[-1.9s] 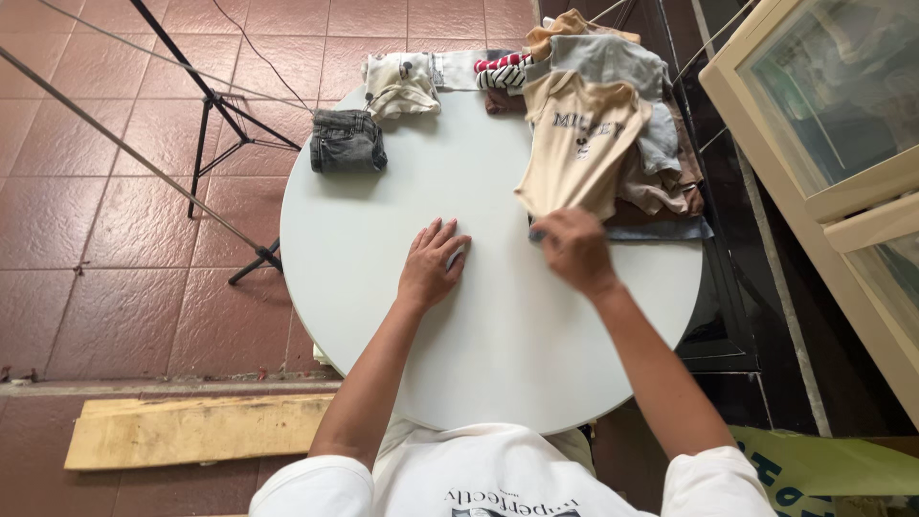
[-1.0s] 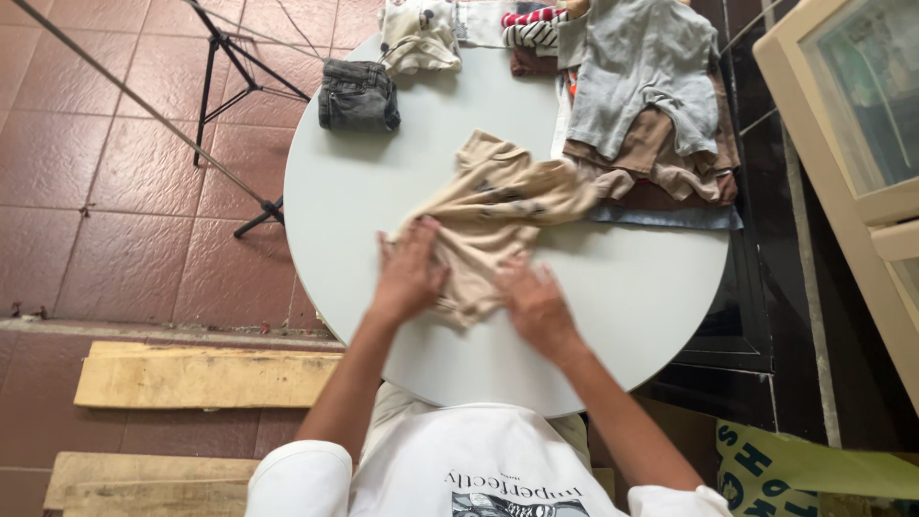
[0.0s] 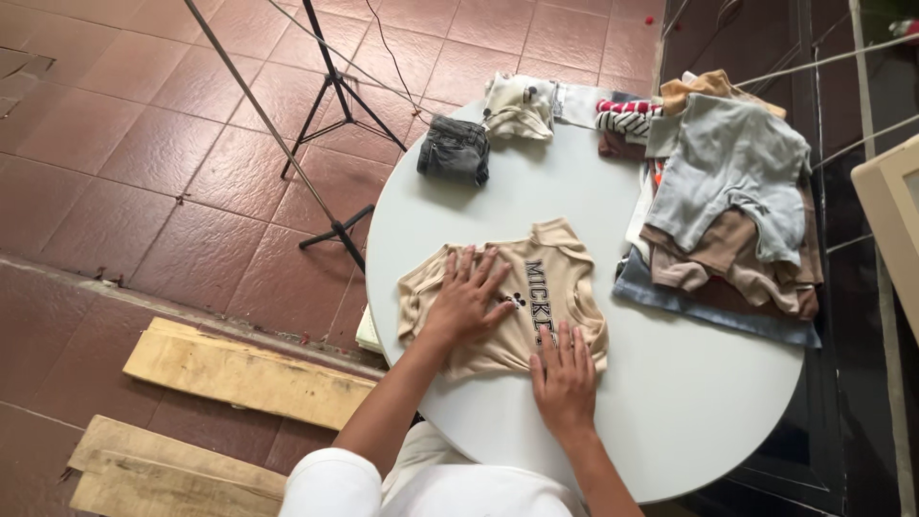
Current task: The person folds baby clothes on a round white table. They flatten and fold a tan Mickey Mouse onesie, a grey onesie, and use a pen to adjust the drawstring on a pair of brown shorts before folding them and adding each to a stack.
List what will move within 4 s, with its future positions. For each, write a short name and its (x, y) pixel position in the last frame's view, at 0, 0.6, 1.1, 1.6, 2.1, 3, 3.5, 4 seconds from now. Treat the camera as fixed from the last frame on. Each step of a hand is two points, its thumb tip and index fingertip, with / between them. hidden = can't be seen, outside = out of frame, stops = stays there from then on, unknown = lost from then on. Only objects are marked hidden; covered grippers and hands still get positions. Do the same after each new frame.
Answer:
tan Mickey Mouse onesie: (503, 306) (495, 299) (480, 287) stops
left hand: (513, 304)/(508, 261) (478, 275)/(470, 241) (463, 263)/(454, 228) stops
right hand: (533, 354)/(544, 324) (531, 309)/(544, 281) (510, 291)/(527, 253) stops

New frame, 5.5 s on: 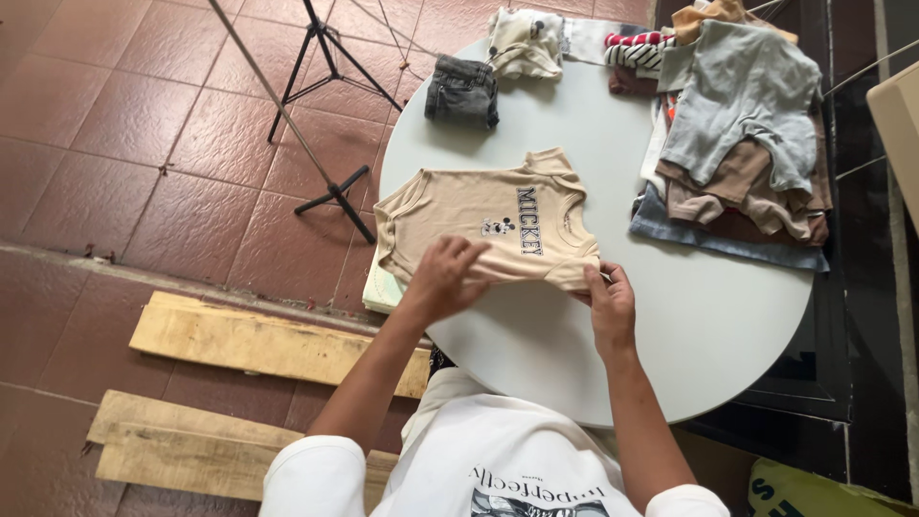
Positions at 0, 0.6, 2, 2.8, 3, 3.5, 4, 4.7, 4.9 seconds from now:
left hand: (484, 286)/(484, 252) (471, 301)/(480, 270) (451, 206)/(444, 209) (453, 215)/(443, 214) (448, 214)/(443, 211) (441, 212)/(438, 209) (502, 239)/(499, 216) (483, 241)/(474, 206) (484, 246)/(476, 210)
right hand: (589, 268)/(586, 265) (584, 297)/(574, 315) (575, 193)/(576, 186) (560, 209)/(560, 196) (557, 203)/(562, 199) (511, 214)/(510, 201) (502, 239)/(505, 202) (541, 230)/(548, 192) (545, 244)/(553, 205)

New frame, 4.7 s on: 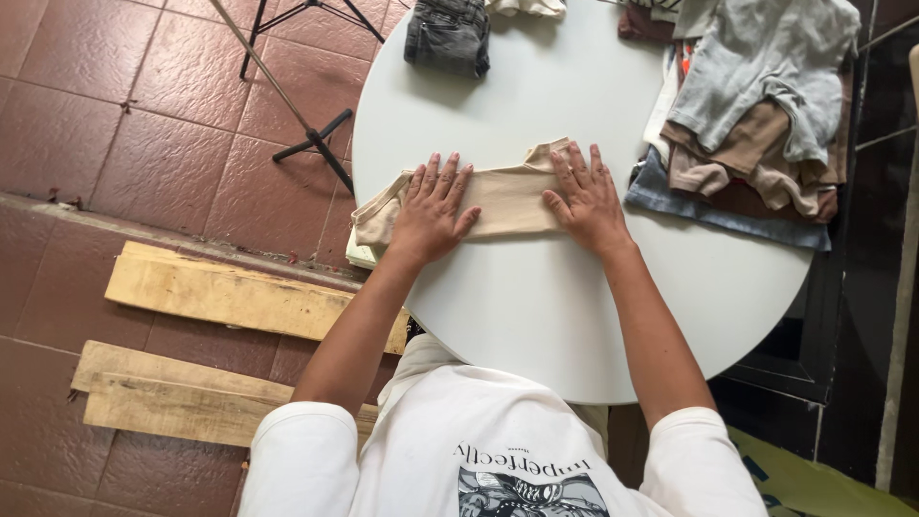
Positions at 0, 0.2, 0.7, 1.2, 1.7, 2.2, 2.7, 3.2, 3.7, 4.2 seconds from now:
tan Mickey Mouse onesie: (495, 201) (495, 201) (492, 220) (489, 224) (502, 239) (507, 236) (506, 236) (497, 228) stops
left hand: (475, 209)/(467, 166) (477, 215)/(469, 171) (477, 227)/(469, 184) (478, 228)/(472, 184) (549, 189)/(554, 175) (563, 189)/(571, 174) (567, 195)/(566, 187) (535, 193)/(526, 183) (545, 184)/(544, 174) (551, 179)/(544, 165)
right hand: (542, 196)/(553, 152) (544, 211)/(557, 167) (555, 186)/(545, 160) (549, 195)/(559, 165) (567, 187)/(574, 175) (583, 185)/(588, 180) (584, 183)/(590, 183) (593, 192)/(585, 184) (560, 183)/(571, 166) (575, 176)/(583, 171)

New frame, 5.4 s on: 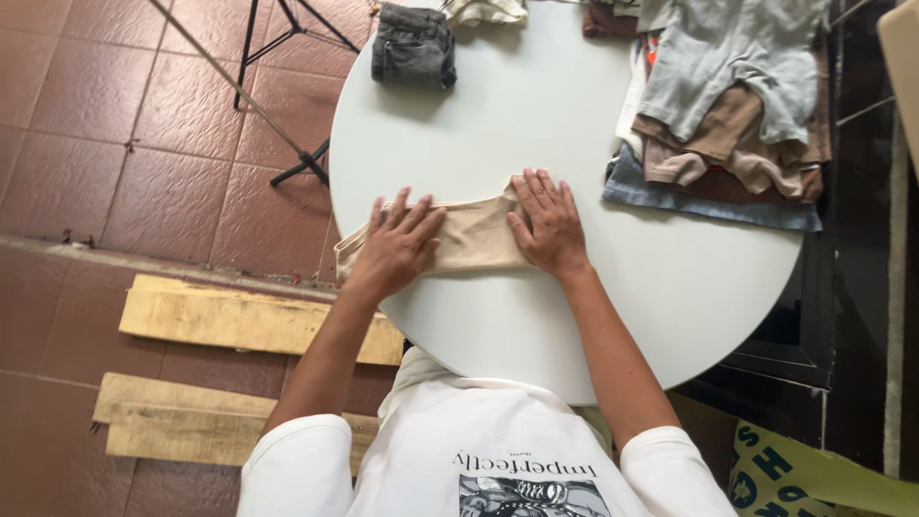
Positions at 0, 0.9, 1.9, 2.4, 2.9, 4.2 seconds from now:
tan Mickey Mouse onesie: (462, 237) (435, 240) (444, 233) (442, 234) (442, 239) (468, 236)
left hand: (441, 239)/(445, 205) (397, 222)/(393, 196) (447, 228)/(448, 188) (353, 248)/(317, 230) (384, 237)/(372, 236) (406, 239)/(391, 207)
right hand: (511, 215)/(516, 179) (434, 246)/(444, 198) stops

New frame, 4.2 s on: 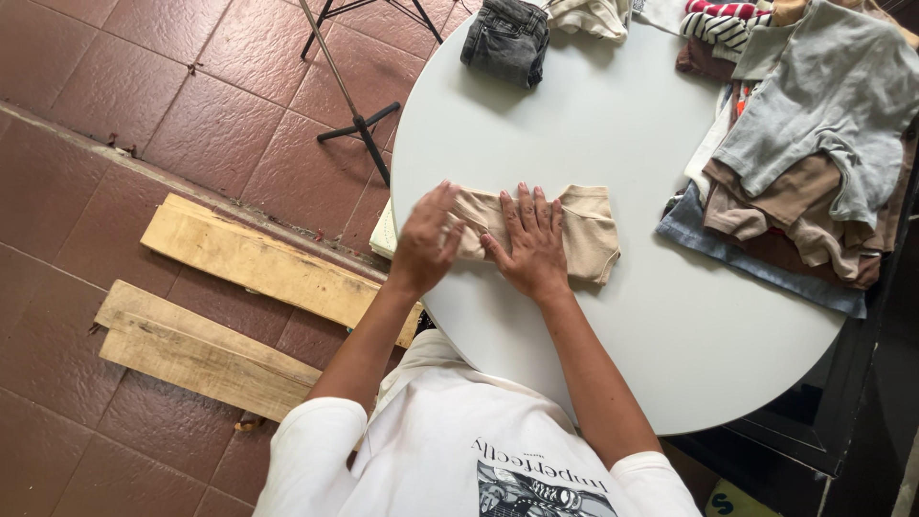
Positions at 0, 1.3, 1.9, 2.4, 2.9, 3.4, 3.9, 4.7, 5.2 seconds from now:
tan Mickey Mouse onesie: (526, 233) (557, 219) (559, 224) (559, 236) (547, 253) (560, 257) (558, 256) (532, 265) (533, 264)
left hand: (464, 221)/(457, 186) (523, 241)/(541, 216) (538, 260)/(547, 219) (520, 264)/(527, 226) (492, 269)/(529, 240) (541, 233)/(549, 208) (541, 262)/(541, 220) (502, 278)/(508, 255) (514, 277)/(524, 241)
right hand: (484, 237)/(505, 192) (555, 235)/(557, 213) (551, 247)/(567, 219) (516, 307)/(529, 276) (563, 290)/(559, 282) (571, 271)/(598, 249) (580, 271)/(586, 248) (538, 294)/(546, 282) (533, 296)/(539, 274)

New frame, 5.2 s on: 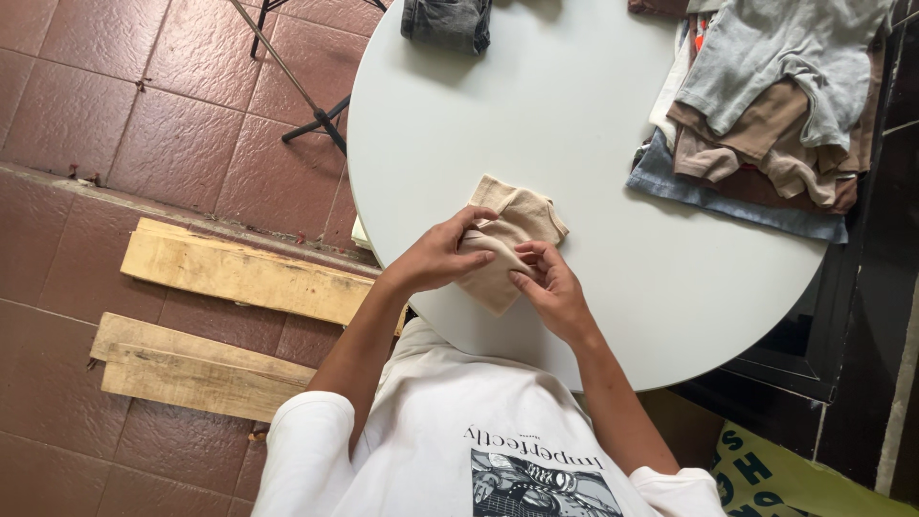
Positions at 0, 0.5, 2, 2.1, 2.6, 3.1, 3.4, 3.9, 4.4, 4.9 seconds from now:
tan Mickey Mouse onesie: (507, 241) (504, 242) (525, 237) (527, 238) (523, 234) (529, 233) (521, 228) (522, 219) stops
left hand: (489, 258)/(495, 219) (487, 253)/(489, 202) (517, 220)/(517, 203) (520, 215)/(524, 195) (522, 197)/(516, 186) (492, 180)/(489, 169) (490, 207)/(475, 184) (490, 200)/(472, 166) (496, 202)/(487, 186) (508, 213)/(502, 182)
right hand: (512, 274)/(516, 250) (530, 261)/(527, 254) (553, 244)/(540, 240) (561, 233)/(552, 234) (557, 218)/(562, 227) (560, 238)/(590, 209) (512, 250)/(531, 207) (517, 228)/(526, 206) (525, 220)/(537, 200) (519, 208)/(528, 205)

